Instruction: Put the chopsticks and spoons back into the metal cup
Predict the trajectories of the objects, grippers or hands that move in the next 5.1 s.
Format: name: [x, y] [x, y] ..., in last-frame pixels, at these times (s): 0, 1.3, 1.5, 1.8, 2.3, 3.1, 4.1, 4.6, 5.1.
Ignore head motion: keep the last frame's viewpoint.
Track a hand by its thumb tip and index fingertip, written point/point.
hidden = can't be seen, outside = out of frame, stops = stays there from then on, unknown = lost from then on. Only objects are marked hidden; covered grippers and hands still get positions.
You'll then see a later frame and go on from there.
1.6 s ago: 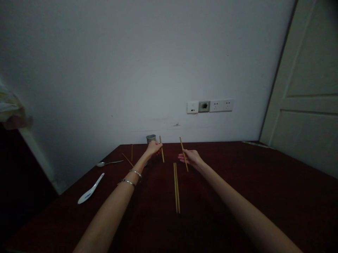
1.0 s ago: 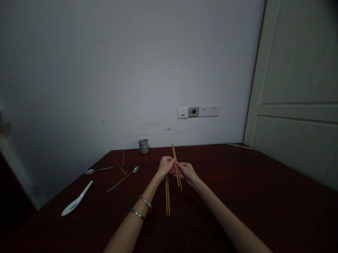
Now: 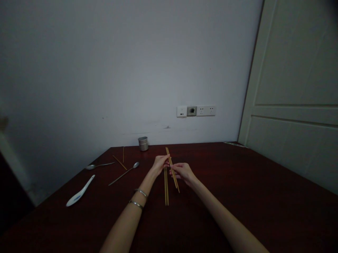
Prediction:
light wooden chopstick: [172, 168] [171, 172] [171, 172] [173, 175] [171, 181] stops
light wooden chopstick: [173, 170] [172, 174] [172, 174] [175, 177] [173, 183] stops
left hand: [171, 155]/[172, 158] [171, 158]/[169, 162] [170, 158]/[169, 163] [166, 156]/[167, 162] [161, 160]/[163, 163] [160, 162]/[163, 164] [153, 150]/[155, 153] [121, 154]/[120, 156] unknown
right hand: [170, 166]/[171, 168] [169, 167]/[171, 168] [169, 168]/[171, 168] [171, 171]/[173, 169] [170, 177]/[171, 172] [169, 177]/[171, 173] [163, 160]/[165, 157] [141, 154]/[140, 153] [126, 156]/[125, 156]

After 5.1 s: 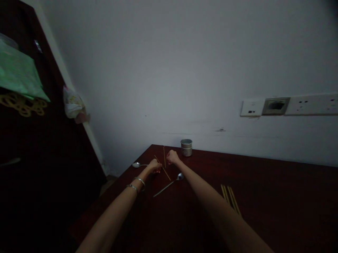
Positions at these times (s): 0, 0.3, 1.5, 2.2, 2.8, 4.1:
brown wooden chopstick: [163, 169] [163, 168] [164, 158] [208, 173] [235, 182] [270, 223]
brown wooden chopstick: [165, 157] [165, 157] [176, 156] [205, 167] [229, 175] [260, 212]
right hand: [168, 159]/[167, 159] [165, 157]/[166, 156] [175, 155]/[175, 156] [203, 166]/[203, 167] [224, 174]/[222, 174] [259, 217]/[257, 216]

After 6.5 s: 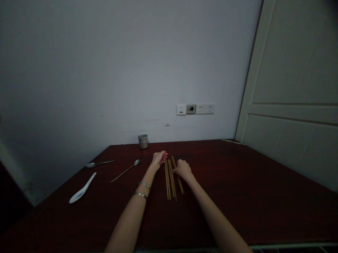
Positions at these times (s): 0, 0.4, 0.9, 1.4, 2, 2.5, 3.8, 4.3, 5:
left hand: [165, 152]/[167, 155] [164, 154]/[167, 156] [164, 154]/[166, 157] [164, 155]/[166, 157] [164, 156]/[166, 158] [163, 156]/[166, 158] [130, 167]/[129, 166] [132, 169]/[131, 169] [132, 169]/[131, 169]
right hand: [174, 171]/[177, 166] [176, 173]/[177, 168] [176, 175]/[177, 170] [176, 175]/[177, 171] [175, 175]/[176, 172] [184, 162]/[184, 166] [180, 167]/[181, 170] stops

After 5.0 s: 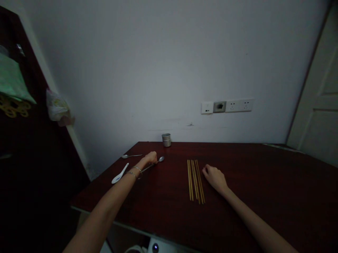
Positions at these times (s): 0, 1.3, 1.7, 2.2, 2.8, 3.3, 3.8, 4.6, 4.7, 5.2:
long-handled metal spoon: [151, 165] [201, 156] [204, 154] [206, 151] [210, 154] [208, 158] [206, 159] [207, 172] [206, 172] [203, 173]
left hand: [156, 164]/[156, 164] [201, 150]/[201, 151] [200, 152]/[205, 151] [200, 151]/[201, 152] [213, 153]/[211, 153] [211, 155]/[209, 156] [208, 158]/[206, 158] [188, 151]/[189, 154] [187, 151]/[188, 154] [185, 153]/[186, 157]
right hand: [204, 169]/[206, 172] [199, 163]/[200, 163] [202, 162]/[203, 162] [210, 154]/[210, 155] [207, 140]/[210, 141] [208, 145]/[208, 147] [205, 152]/[205, 153] [205, 165]/[206, 166] [205, 166]/[206, 166] [202, 168]/[202, 165]

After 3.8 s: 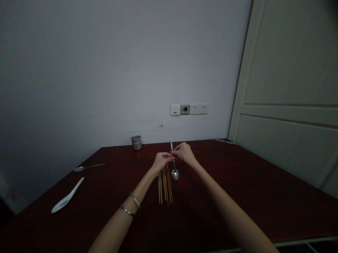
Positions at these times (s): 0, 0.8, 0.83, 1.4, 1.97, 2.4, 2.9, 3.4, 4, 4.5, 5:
long-handled metal spoon: [174, 160] [175, 172] [175, 172] [172, 173] stops
left hand: [175, 158]/[174, 159] [158, 154]/[159, 156] [157, 154]/[158, 156] [155, 156]/[156, 159] [155, 158]/[156, 161] [155, 159]/[155, 161] [155, 159]/[155, 161] [154, 159]/[155, 162] [154, 159]/[155, 162] [155, 160]/[156, 164] [145, 154]/[146, 156]
right hand: [172, 152]/[173, 154] [174, 165]/[175, 166] [173, 166]/[174, 166] [171, 169]/[171, 165] [171, 169]/[171, 167] [170, 164]/[171, 165] [167, 168]/[168, 166] [166, 167]/[169, 165] [166, 165]/[169, 164] [189, 158]/[189, 164] [185, 163]/[187, 167]

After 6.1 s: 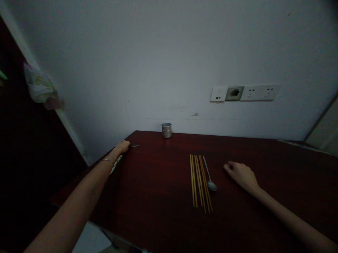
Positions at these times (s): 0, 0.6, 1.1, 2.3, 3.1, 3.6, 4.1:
shorter metal spoon: [128, 146] [130, 146] [130, 131] [220, 156] [222, 161] [218, 162] [214, 168]
left hand: [128, 147]/[130, 148] [129, 146]/[129, 147] [136, 128]/[137, 128] [219, 152]/[217, 152] [221, 157]/[219, 156] [202, 144]/[202, 146] [191, 143]/[190, 146]
right hand: [224, 165]/[228, 171] [225, 165]/[228, 170] [225, 165]/[229, 171] [225, 160]/[225, 164] [217, 147]/[218, 148] [215, 151]/[216, 151] [209, 158]/[212, 158]

